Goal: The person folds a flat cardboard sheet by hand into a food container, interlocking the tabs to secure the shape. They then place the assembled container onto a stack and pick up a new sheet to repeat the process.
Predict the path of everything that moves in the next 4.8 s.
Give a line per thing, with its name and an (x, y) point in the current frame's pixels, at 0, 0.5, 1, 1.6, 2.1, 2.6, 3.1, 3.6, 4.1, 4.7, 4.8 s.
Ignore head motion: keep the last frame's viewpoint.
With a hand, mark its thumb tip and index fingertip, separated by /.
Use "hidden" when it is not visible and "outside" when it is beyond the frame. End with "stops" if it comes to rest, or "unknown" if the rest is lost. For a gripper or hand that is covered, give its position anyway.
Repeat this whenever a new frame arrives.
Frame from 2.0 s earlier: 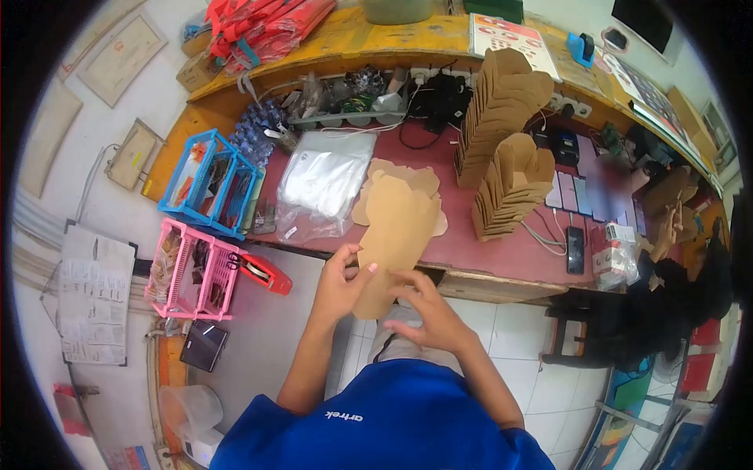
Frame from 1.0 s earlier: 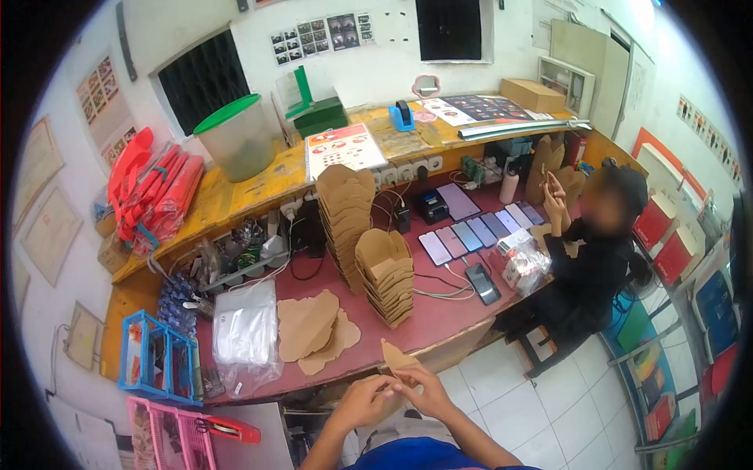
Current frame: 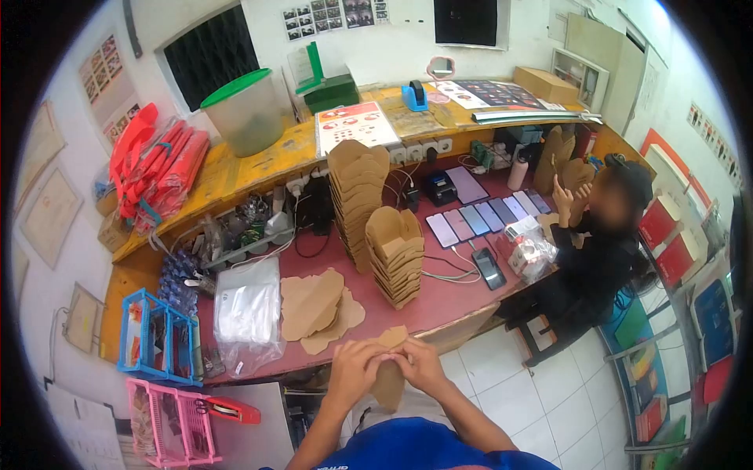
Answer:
brown cardboard food container blank: (388, 370) (381, 362) (382, 356) (361, 309) (340, 318) (335, 320) (340, 318) (341, 309) (355, 303) (353, 311) (354, 311)
left hand: (385, 355)/(385, 348) (373, 322)/(373, 321) (374, 316)/(369, 310) (351, 313)/(356, 307) (336, 335)/(337, 320) (334, 340)/(332, 323) (341, 337)/(340, 320) (346, 336)/(343, 320) (362, 334)/(363, 322) (353, 340)/(356, 326) (355, 340)/(358, 325)
right hand: (392, 352)/(393, 348) (384, 325)/(386, 321) (392, 318)/(392, 313) (388, 340)/(387, 339) (374, 354)/(375, 347) (370, 356)/(373, 346) (372, 335)/(374, 330) (372, 335)/(376, 331) (377, 332)/(384, 323) stops

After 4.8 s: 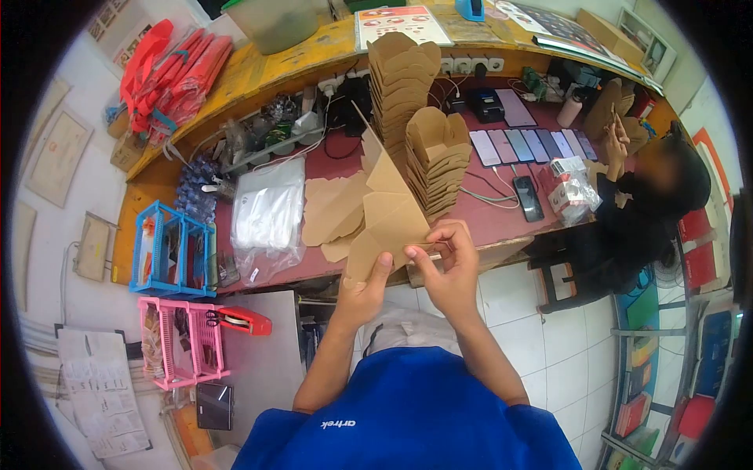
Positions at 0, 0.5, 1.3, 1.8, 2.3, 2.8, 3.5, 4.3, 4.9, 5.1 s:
brown cardboard food container blank: (388, 215) (386, 236) (393, 248) (414, 238) (406, 256) (410, 242) (408, 266) (402, 254) (386, 258) (388, 256)
left hand: (385, 250)/(390, 233) (400, 269)/(398, 252) (376, 282)/(367, 235) (401, 253)/(401, 241) (396, 248)/(400, 236) (401, 242)/(401, 232) (400, 235)/(397, 232) (376, 230)/(358, 208) (379, 262)/(388, 239) (380, 260)/(389, 238)
right hand: (407, 246)/(426, 233) (406, 261)/(422, 249) (425, 243)/(428, 232) (427, 234)/(428, 222) (409, 253)/(415, 221) (416, 246)/(420, 230) (415, 243)/(419, 241) (430, 229)/(431, 223) (431, 243)/(415, 232) (436, 249)/(411, 239)

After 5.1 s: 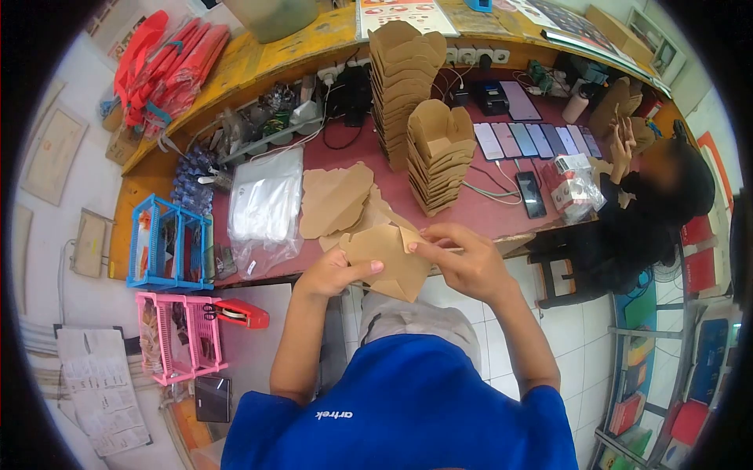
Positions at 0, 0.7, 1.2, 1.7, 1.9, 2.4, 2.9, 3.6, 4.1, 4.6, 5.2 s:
brown cardboard food container blank: (387, 258) (380, 263) (385, 262) (396, 276) (397, 278) (414, 290) (406, 286) (400, 275) (387, 235) (388, 211) (382, 216)
left hand: (379, 261)/(388, 237) (374, 264)/(382, 243) (375, 268)/(383, 244) (388, 275)/(398, 256) (394, 274)/(402, 258) (416, 290)/(424, 274) (408, 286)/(416, 268) (398, 279)/(403, 256) (375, 229)/(380, 213) (365, 215)/(382, 197) (388, 237)/(395, 220)
right hand: (437, 252)/(411, 243) (422, 250)/(403, 242) (426, 252)/(410, 237) (439, 275)/(422, 264) (435, 281)/(425, 268) (436, 280)/(437, 272) (430, 273)/(430, 266) (427, 262)/(428, 255) (433, 233)/(431, 218) (418, 232)/(422, 219) (408, 233)/(422, 223)

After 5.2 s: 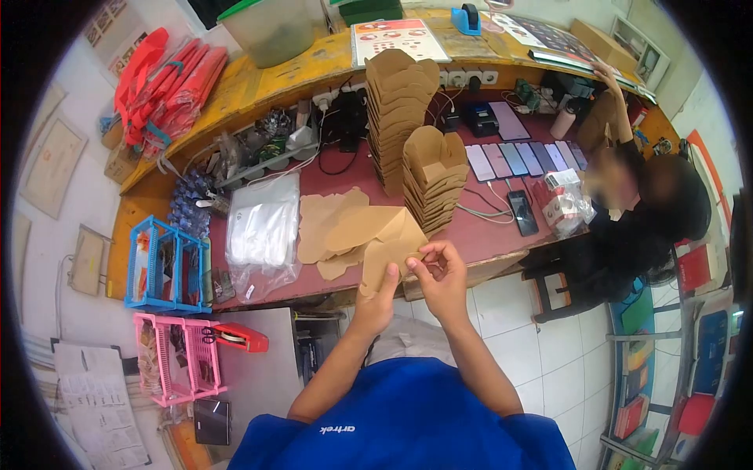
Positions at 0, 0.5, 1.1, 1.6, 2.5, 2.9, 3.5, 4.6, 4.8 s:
brown cardboard food container blank: (382, 241) (391, 288) (392, 301) (361, 256) (399, 243) (391, 285) (395, 291) (405, 290) (402, 294)
left hand: (389, 261)/(394, 244) (389, 298)/(392, 287) (391, 309)/(394, 288) (376, 300)/(382, 290) (399, 279)/(396, 245) (398, 282)/(390, 239) (389, 277)/(392, 242) (399, 272)/(405, 266) (394, 266)/(399, 263)
right hand: (408, 256)/(421, 246) (403, 280)/(400, 266) (402, 290)/(404, 282) (398, 292)/(400, 281) (427, 252)/(438, 232) (397, 289)/(395, 242) (402, 282)/(408, 250) (416, 271)/(416, 268) (413, 273)/(412, 267)

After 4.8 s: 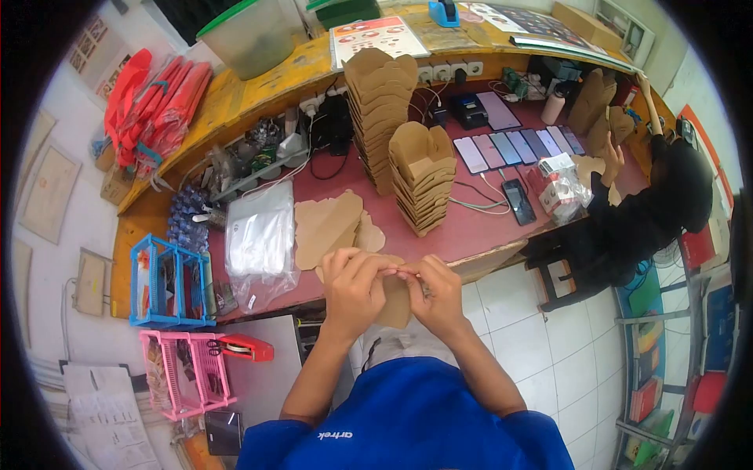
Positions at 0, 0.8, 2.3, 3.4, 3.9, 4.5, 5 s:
brown cardboard food container blank: (393, 294) (365, 241) (372, 236) (373, 258) (377, 265) (403, 301) (399, 298)
left hand: (383, 267)/(387, 264) (355, 264)/(355, 234) (391, 274)/(391, 254) (390, 282)/(391, 265) (399, 290)/(397, 274) (392, 337)/(400, 320) (398, 320)/(394, 275)
right hand: (403, 272)/(401, 267) (400, 296)/(387, 294) (412, 269)/(418, 261) (404, 279)/(417, 267) (408, 282)/(415, 268) (433, 275)/(422, 267) (434, 299)/(429, 295)

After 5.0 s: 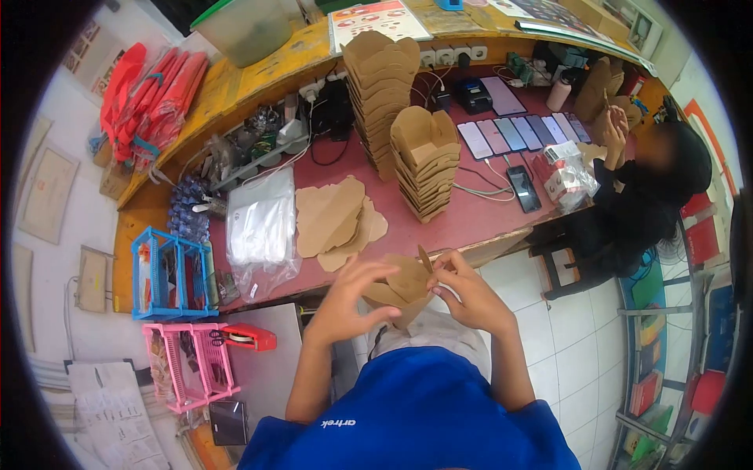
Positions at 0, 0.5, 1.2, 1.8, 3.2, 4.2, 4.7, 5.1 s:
brown cardboard food container blank: (401, 289) (407, 299) (410, 267) (416, 293) (409, 282) (397, 282) (389, 280) (386, 278)
left hand: (400, 311)/(396, 265) (406, 297)/(400, 290) (403, 279)/(399, 267) (417, 266)/(415, 261) (400, 245)/(399, 244) (390, 274)/(398, 252) (379, 261)/(385, 241) (377, 257)/(385, 238)
right hand: (437, 290)/(432, 285) (416, 287)/(413, 273) (413, 276)/(415, 259) (424, 270)/(425, 264) (427, 258)/(429, 255) (436, 266)/(425, 248) (435, 260)/(408, 256) (427, 258)/(408, 251)

